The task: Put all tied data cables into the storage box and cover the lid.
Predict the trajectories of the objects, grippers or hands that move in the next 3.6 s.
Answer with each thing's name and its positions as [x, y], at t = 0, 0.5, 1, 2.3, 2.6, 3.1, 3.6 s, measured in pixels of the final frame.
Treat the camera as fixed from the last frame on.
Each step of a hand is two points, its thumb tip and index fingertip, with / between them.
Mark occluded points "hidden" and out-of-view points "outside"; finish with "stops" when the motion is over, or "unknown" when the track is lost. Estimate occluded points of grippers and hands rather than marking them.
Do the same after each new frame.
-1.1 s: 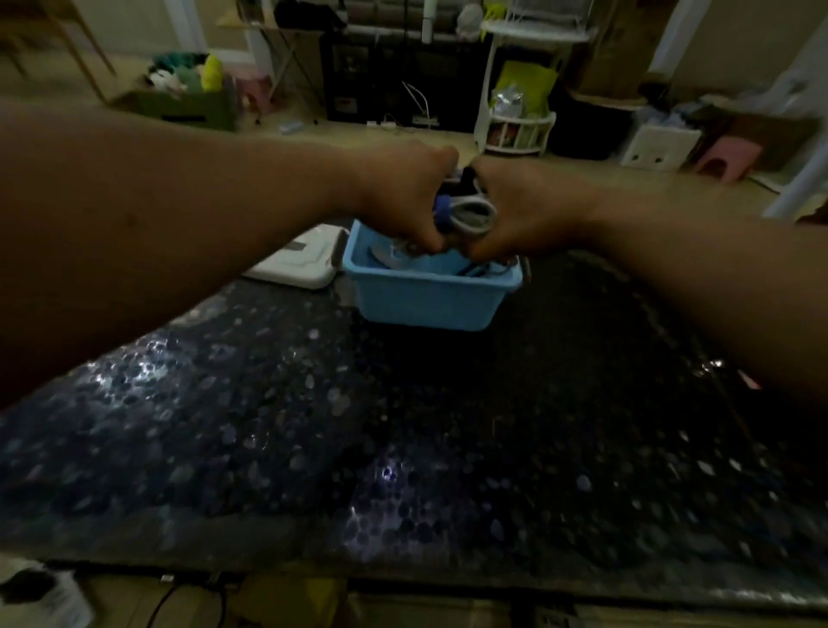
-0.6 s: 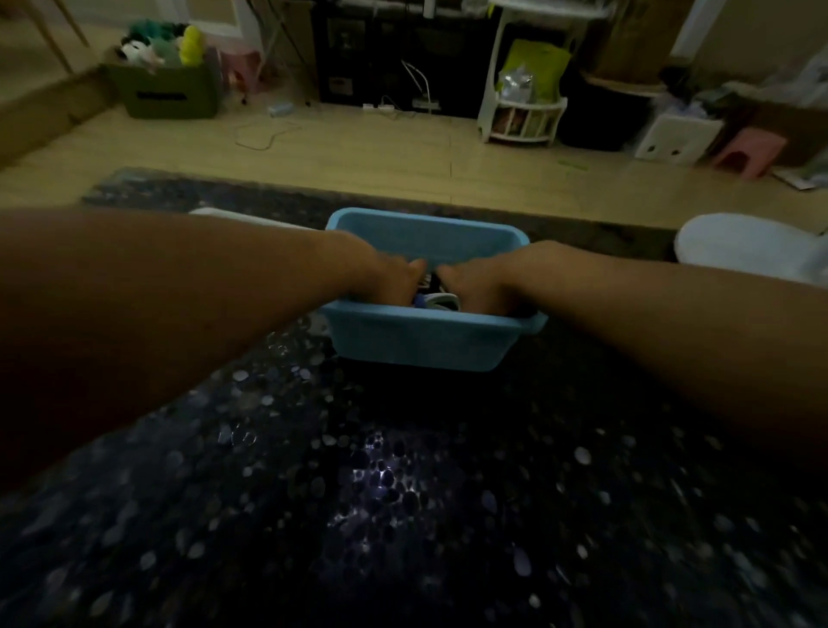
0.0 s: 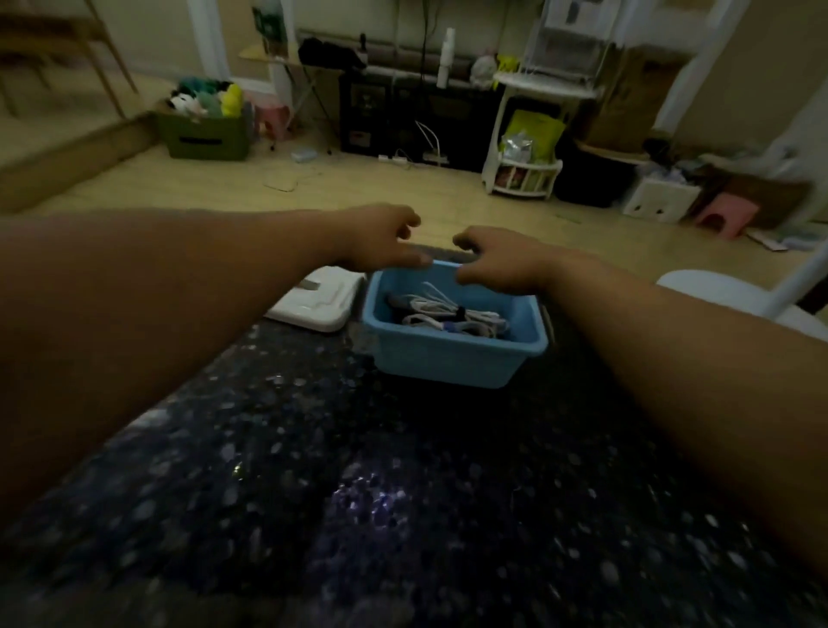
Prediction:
white box lid with gray handle: [317, 297] [270, 285] [228, 260] [458, 300] [457, 293] stops
left hand: [432, 261]/[418, 220] [242, 305]/[219, 272] [193, 290]/[169, 286] [379, 279]/[349, 297] [387, 277]/[368, 300] [382, 277]/[369, 292] [383, 279]/[369, 284]
right hand: [454, 278]/[456, 245] [298, 333]/[326, 305] [265, 269]/[306, 244] [534, 305]/[536, 302] [530, 302]/[550, 296] [534, 299]/[538, 297] [513, 295]/[536, 303]

